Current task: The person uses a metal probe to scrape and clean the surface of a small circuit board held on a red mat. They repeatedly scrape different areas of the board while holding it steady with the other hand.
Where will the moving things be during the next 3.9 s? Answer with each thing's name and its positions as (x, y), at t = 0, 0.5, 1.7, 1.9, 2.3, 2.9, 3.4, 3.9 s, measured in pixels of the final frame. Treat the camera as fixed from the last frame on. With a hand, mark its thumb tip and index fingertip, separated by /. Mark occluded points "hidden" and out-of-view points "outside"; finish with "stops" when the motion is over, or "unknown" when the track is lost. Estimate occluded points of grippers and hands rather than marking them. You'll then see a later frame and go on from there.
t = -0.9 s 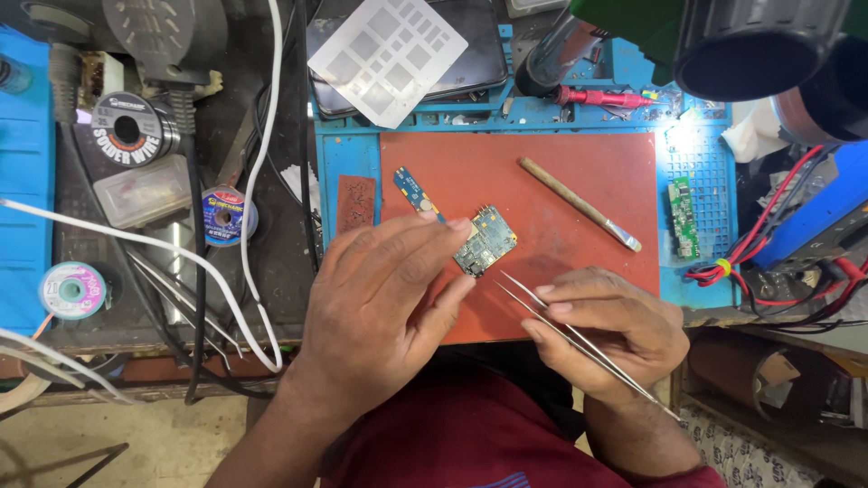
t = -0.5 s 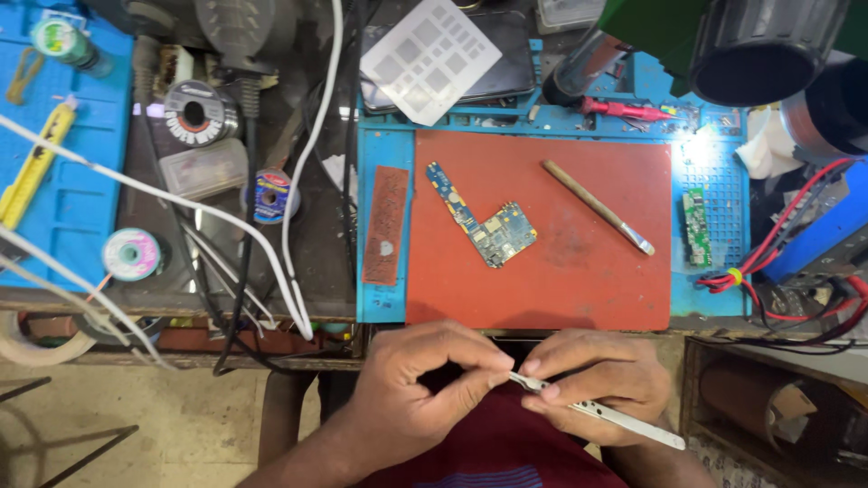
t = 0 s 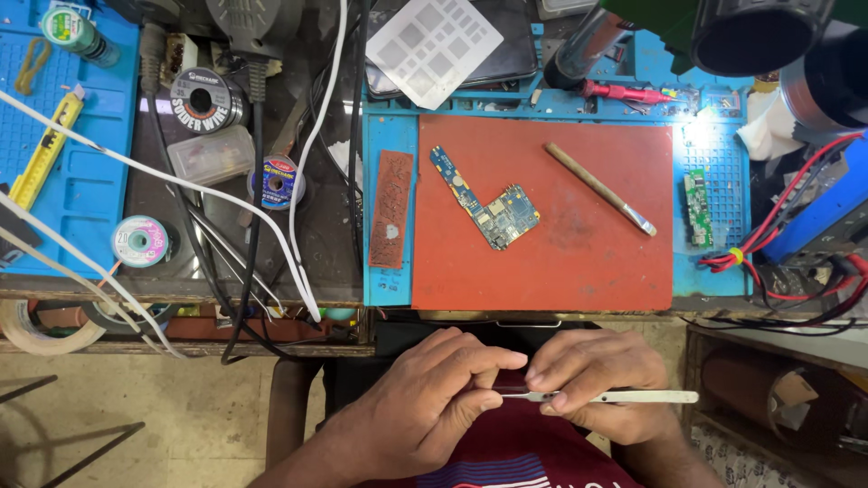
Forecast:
metal tweezers: (597, 396) (591, 356) (672, 357) (659, 350) (627, 327) (605, 304) stops
left hand: (494, 398)/(510, 357) (501, 366)/(483, 348) (471, 235)/(508, 169) (499, 240)/(523, 171) (506, 262)/(502, 176) (498, 264)/(483, 171) (500, 269)/(472, 166) (501, 270)/(473, 170)
right hand: (553, 412)/(565, 401) (555, 362)/(564, 351) (624, 352)/(643, 330) (607, 336)/(623, 319) (565, 290)/(573, 272) (520, 258)/(531, 247) stops

